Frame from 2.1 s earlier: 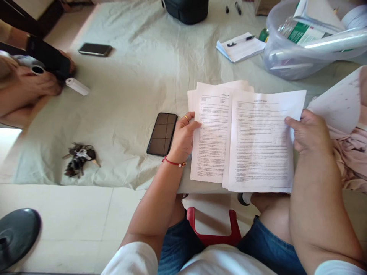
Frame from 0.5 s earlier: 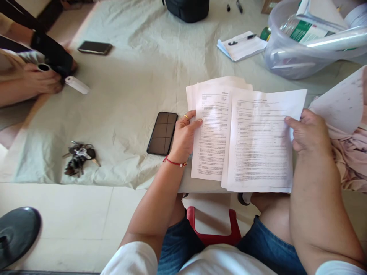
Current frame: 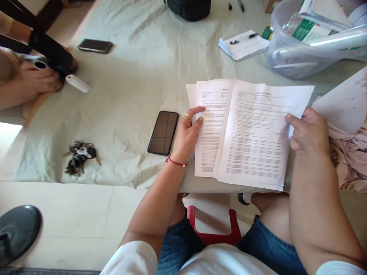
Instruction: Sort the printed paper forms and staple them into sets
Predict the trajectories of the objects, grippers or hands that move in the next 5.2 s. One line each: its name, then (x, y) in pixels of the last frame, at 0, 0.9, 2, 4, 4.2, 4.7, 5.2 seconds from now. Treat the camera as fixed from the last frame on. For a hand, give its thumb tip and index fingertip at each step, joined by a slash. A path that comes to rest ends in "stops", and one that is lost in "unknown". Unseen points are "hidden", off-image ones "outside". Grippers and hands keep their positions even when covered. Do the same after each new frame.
stack of printed paper forms: (210, 128) (210, 141) (215, 135) (212, 129) (212, 130) stops
left hand: (209, 115)/(206, 110) (222, 122)/(214, 127) (217, 124)/(205, 128) (208, 120)/(208, 109) (208, 124)/(212, 125) (213, 129)/(209, 128) (212, 136)/(212, 128)
right hand: (283, 117)/(288, 110) (277, 116)/(282, 110) (289, 115)/(295, 107) (285, 116)/(290, 107) (283, 116)/(287, 108) (284, 117)/(290, 109) (284, 117)/(293, 111)

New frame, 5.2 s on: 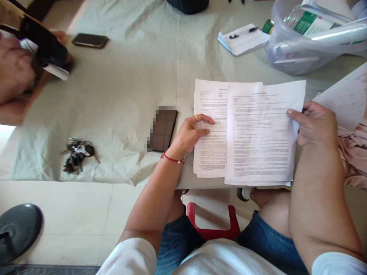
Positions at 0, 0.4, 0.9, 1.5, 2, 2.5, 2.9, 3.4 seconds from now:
stack of printed paper forms: (213, 129) (214, 128) (216, 130) (217, 131) (215, 130) (210, 132) (206, 132) (204, 132)
set of printed paper forms: (263, 133) (266, 130) (271, 130) (272, 128) (268, 130) (256, 131) (250, 131) (245, 131)
left hand: (213, 132)/(213, 125) (205, 131)/(211, 125) (204, 131)/(211, 129) (205, 132)/(213, 129) (205, 132)/(213, 128) (211, 126)/(215, 127) (214, 119)/(212, 124) (219, 119)/(216, 120)
right hand: (284, 113)/(293, 107) (295, 110)/(301, 106) (301, 110)/(308, 105) (302, 109)/(312, 104) (298, 110)/(305, 106) (283, 108)/(291, 105) (276, 108)/(283, 106) (270, 109)/(276, 108)

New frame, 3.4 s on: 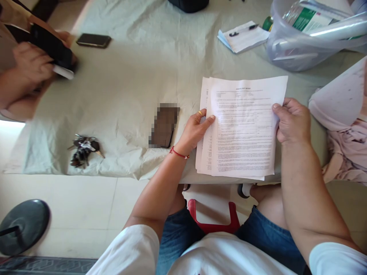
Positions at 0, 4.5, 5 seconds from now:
stack of printed paper forms: (204, 128) (230, 123) (230, 123)
set of printed paper forms: (244, 127) (329, 105) (328, 105)
left hand: (218, 115)/(215, 116) (208, 123)/(214, 121) (207, 123)/(214, 113)
right hand: (268, 104)/(274, 104) (301, 106)/(296, 108) (302, 106)/(285, 100)

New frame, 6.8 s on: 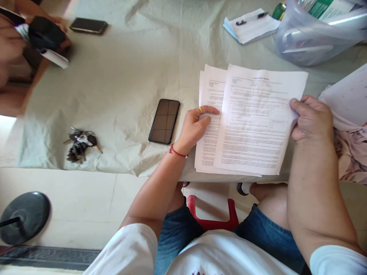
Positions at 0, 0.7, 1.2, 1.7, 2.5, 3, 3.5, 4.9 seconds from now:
stack of printed paper forms: (211, 121) (211, 121) (206, 127) (206, 125) (207, 125) (205, 125) (203, 125) (202, 124)
set of printed paper forms: (256, 120) (254, 121) (253, 119) (248, 123) (248, 123) (246, 123) (242, 123) (239, 121)
left hand: (211, 122)/(218, 117) (215, 113)/(216, 112) (221, 108)/(211, 118) (221, 111)/(208, 118) (222, 112)/(209, 118) (222, 111)/(208, 118) (223, 109)/(217, 111) (220, 107)/(217, 106)
right hand: (285, 99)/(294, 101) (279, 101)/(289, 100) (279, 99)/(289, 97) (274, 101)/(283, 102) (276, 101)/(284, 103) (274, 101)/(282, 102) (269, 101)/(277, 103) (264, 103)/(271, 107)

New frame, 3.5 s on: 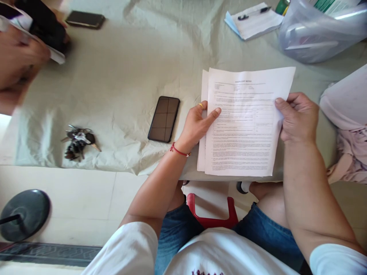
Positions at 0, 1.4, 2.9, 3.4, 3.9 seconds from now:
stack of printed paper forms: (204, 124) (202, 123) (205, 123) (215, 121) (211, 120)
set of printed paper forms: (244, 121) (241, 119) (248, 117) (270, 114) (261, 118)
left hand: (224, 107)/(218, 109) (222, 105)/(219, 104) (211, 108)/(209, 107) (215, 112)/(202, 93) (209, 113)/(196, 88)
right hand: (272, 99)/(279, 101) (267, 101)/(273, 105) (273, 101)/(281, 104) (299, 104)/(307, 99) (284, 106)/(296, 101)

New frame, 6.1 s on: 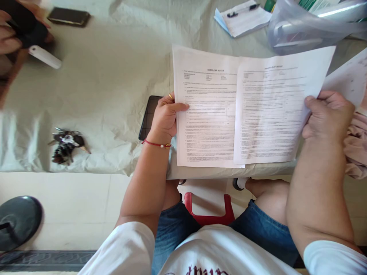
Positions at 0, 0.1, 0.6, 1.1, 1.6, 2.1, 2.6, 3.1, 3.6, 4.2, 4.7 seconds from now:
stack of printed paper forms: (208, 108) (207, 108) (202, 107) (200, 107) (199, 109) (198, 108) (198, 108) (195, 107) (194, 108) (186, 110) (185, 112)
set of printed paper forms: (275, 108) (273, 107) (263, 107) (259, 110) (258, 111) (256, 111) (256, 109) (250, 106) (247, 106) (231, 111) (225, 112)
left hand: (191, 108)/(189, 95) (190, 108)/(189, 95) (190, 108)/(187, 96) (189, 108)/(188, 95) (190, 107)/(190, 97) (190, 107)/(187, 97) (190, 107)/(186, 96) (190, 107)/(188, 96) (190, 107)/(188, 96) (192, 107)/(191, 99) (192, 103)/(190, 103)
right hand: (302, 96)/(312, 97) (299, 96)/(309, 97) (289, 100)/(298, 94) (288, 94)/(295, 95) (287, 95)/(294, 94) (287, 92)/(293, 95) (288, 91)/(293, 95) (285, 88)/(290, 96) (284, 88)/(287, 97) (268, 96)/(272, 99) (262, 99)/(265, 104)

